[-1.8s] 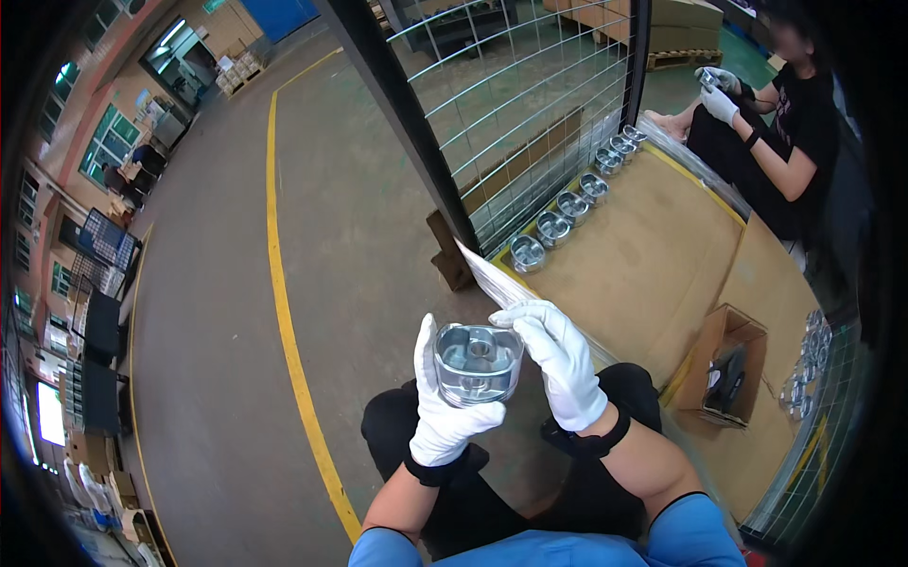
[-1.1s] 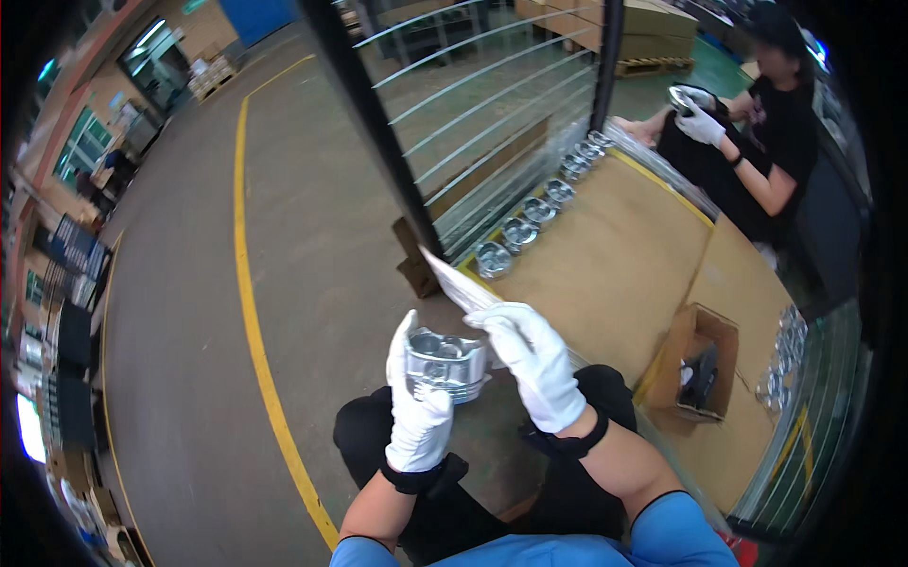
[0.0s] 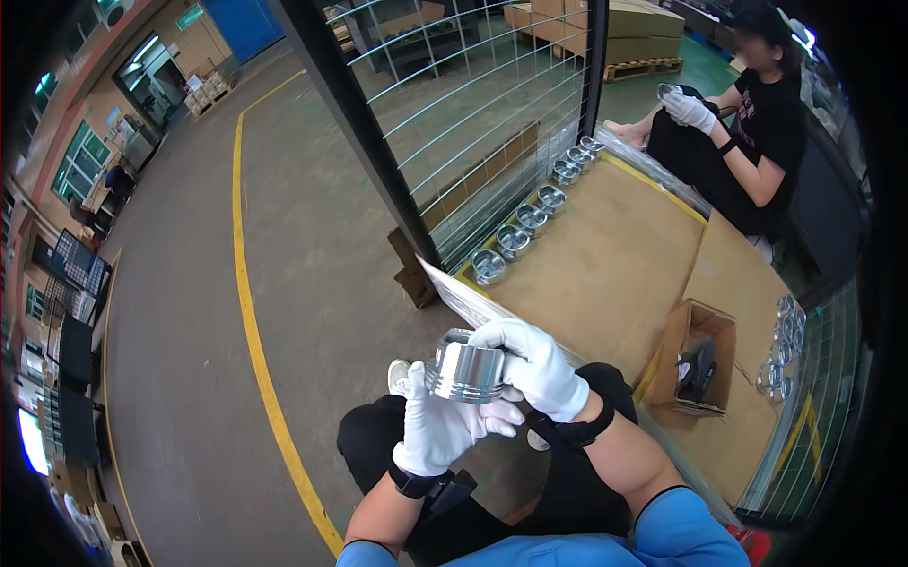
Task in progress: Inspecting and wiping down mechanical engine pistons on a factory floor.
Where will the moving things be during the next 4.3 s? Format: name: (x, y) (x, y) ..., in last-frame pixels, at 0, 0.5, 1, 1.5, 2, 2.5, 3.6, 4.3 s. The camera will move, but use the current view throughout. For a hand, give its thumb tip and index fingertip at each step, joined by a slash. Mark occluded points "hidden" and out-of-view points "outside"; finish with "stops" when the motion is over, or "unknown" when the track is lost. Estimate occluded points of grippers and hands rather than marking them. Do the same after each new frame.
silver engine piston: (468, 369) (465, 361) (462, 373) (460, 377) (464, 367) (436, 344) (467, 364) (501, 372)
left hand: (401, 361)/(499, 360) (405, 361)/(491, 349) (499, 414)/(414, 331) (494, 421)/(429, 324) (440, 389)/(446, 325) (409, 371)/(399, 322) (420, 353)/(462, 334) (460, 347)/(517, 347)
right hand: (496, 365)/(471, 350) (512, 331)/(491, 304) (487, 349)/(483, 308) (488, 360)/(484, 318) (497, 345)/(492, 312) (463, 471)/(460, 448) (688, 422)/(697, 418) (730, 417)/(735, 401)

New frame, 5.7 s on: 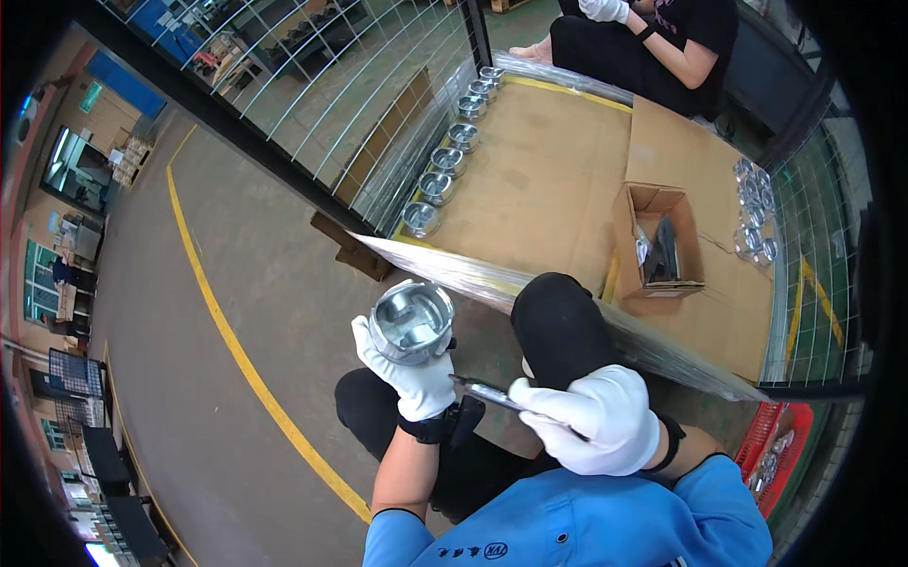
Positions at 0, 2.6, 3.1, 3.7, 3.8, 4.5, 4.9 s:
silver engine piston: (748, 241) (748, 241) (748, 241) (748, 241) (748, 241) (563, 330) (516, 324)
left hand: (351, 320)/(402, 287) (505, 339)/(526, 357) (478, 345)/(502, 357) (487, 355)/(511, 364) (497, 359)/(517, 363) (503, 365)/(519, 318) (444, 341)/(462, 307)
right hand: (532, 417)/(526, 393) (747, 419)/(745, 419) (764, 355)/(762, 358) (737, 261)/(743, 261) (741, 278)/(749, 285) (578, 291)/(545, 304) (517, 286)/(487, 298)

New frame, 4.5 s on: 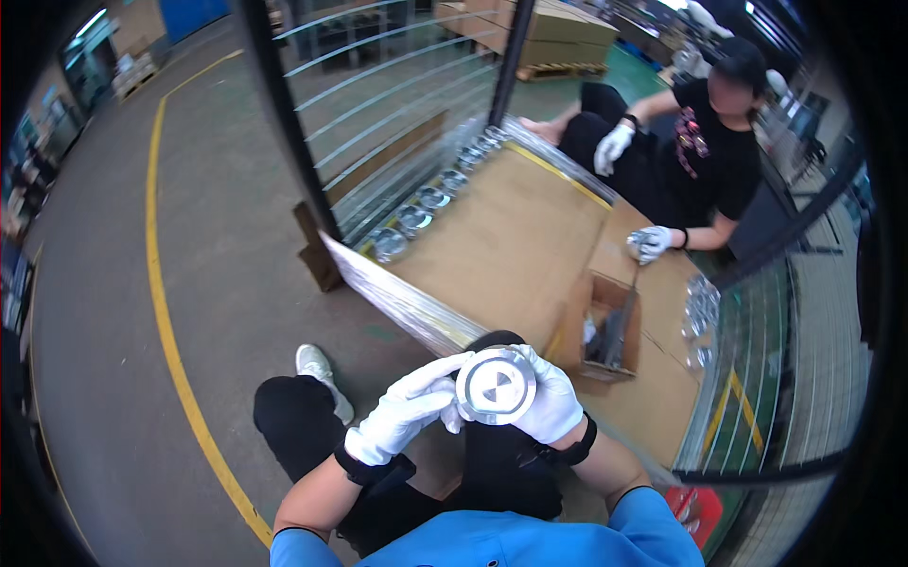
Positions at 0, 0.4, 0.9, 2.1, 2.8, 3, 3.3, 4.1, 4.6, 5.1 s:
silver engine piston: (497, 384) (445, 367) (433, 379) (356, 361) (414, 358) (431, 355) (422, 356) (407, 367) (426, 362) (409, 375)
left hand: (449, 398)/(469, 359) (397, 362)/(417, 337) (395, 343)/(454, 358) (317, 345)/(335, 314) (425, 392)/(382, 319) (428, 381)/(403, 324) (418, 385)/(403, 334) (416, 384)/(389, 333) (441, 404)/(410, 322) (387, 405)/(410, 327)
right hand: (528, 348)/(497, 352) (472, 331)/(443, 334) (450, 368)/(439, 371) (365, 408)/(382, 323) (450, 383)/(407, 327) (473, 365)/(416, 339) (466, 349)/(418, 338) (412, 392)/(403, 349) (410, 402)/(426, 334) (403, 407)/(421, 333)

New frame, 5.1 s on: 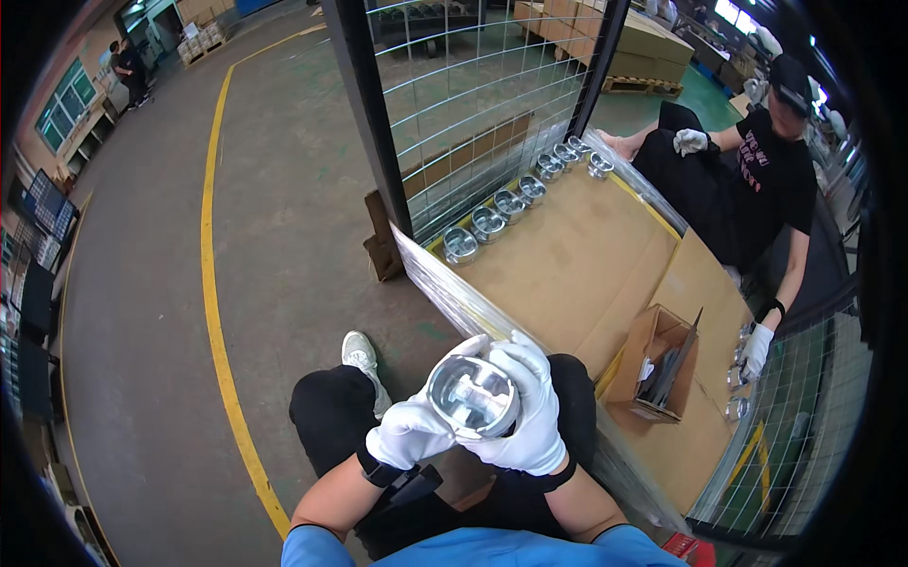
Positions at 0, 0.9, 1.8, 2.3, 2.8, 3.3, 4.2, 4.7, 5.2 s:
silver engine piston: (472, 397) (479, 373) (481, 384) (492, 397) (489, 397) (498, 403) (501, 415) (503, 413) (495, 407)
long flat metal file: (682, 353) hidden (695, 357) (711, 401) (584, 449) (579, 447) (564, 442) (562, 449) (644, 432)
left hand: (446, 427)/(478, 343) (458, 372)/(483, 343) (465, 385)/(491, 360) (473, 396)/(499, 374) (473, 403)/(489, 367) (473, 400)/(510, 381) (475, 419)/(513, 387) (479, 421)/(505, 380) (468, 409)/(505, 380)
right hand: (458, 426)/(494, 357) (496, 402)/(539, 335) (691, 355)/(691, 364) (746, 410)/(725, 420) (630, 449)/(596, 462) (625, 441)/(597, 458) (618, 438)/(590, 457) (610, 450)/(581, 448) (674, 418)/(654, 435)

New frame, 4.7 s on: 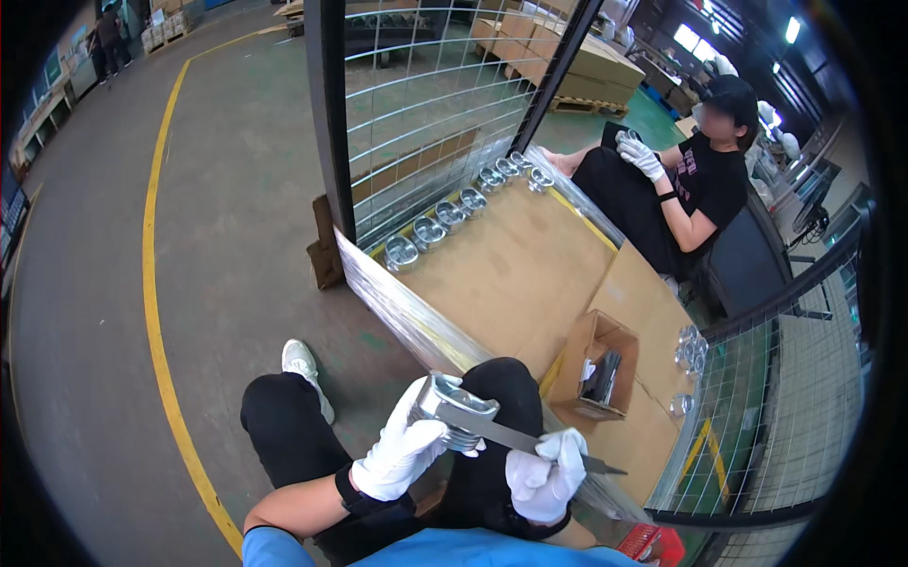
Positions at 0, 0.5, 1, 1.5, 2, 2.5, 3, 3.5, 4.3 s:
silver engine piston: (455, 412) (447, 407) (436, 414) (448, 412) (455, 429) (463, 417) (460, 318) (435, 276) (440, 280)
long flat metal file: (519, 441) (596, 424) (610, 377) (610, 377) (610, 377) (610, 377) hidden hidden hidden
left hand: (435, 419)/(454, 381) (422, 409)/(455, 381) (417, 436)/(456, 367) (425, 437)/(464, 377) (447, 472)/(451, 368) (448, 451)/(456, 371) (382, 365)/(374, 322) (332, 331)/(343, 314) (370, 323)/(386, 314)
right hand: (564, 443)/(535, 443) (623, 412)/(604, 428) (607, 400)/(627, 374) (568, 421)/(583, 386) (499, 464)/(510, 447) (497, 441)/(511, 405) (475, 351)/(488, 345) (443, 294)/(447, 293) (442, 284)/(441, 284)

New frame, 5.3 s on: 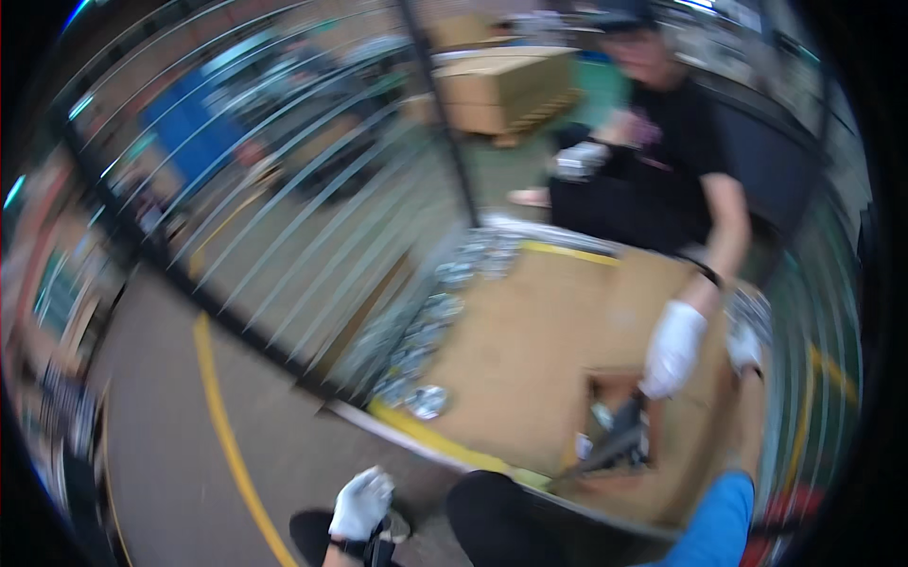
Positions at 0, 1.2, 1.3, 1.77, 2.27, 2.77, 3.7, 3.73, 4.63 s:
silver engine piston: hidden (380, 519) (363, 509) (373, 503) (375, 499) (371, 503) stops
left hand: (375, 468)/(386, 467) (337, 515)/(372, 485) (324, 517)/(357, 485) (334, 500)/(365, 480) (336, 503)/(368, 479) (332, 503)/(363, 480) (333, 502)/(365, 480) (333, 502)/(365, 481) (326, 499)/(373, 485)
right hand: (756, 337)/(762, 324) (394, 519)/(383, 520) (378, 504)/(365, 508) (392, 495)/(379, 497) (396, 491)/(383, 496) (393, 495)/(377, 496) (391, 500)/(372, 500) (391, 499)/(372, 499) (397, 511)/(379, 502)

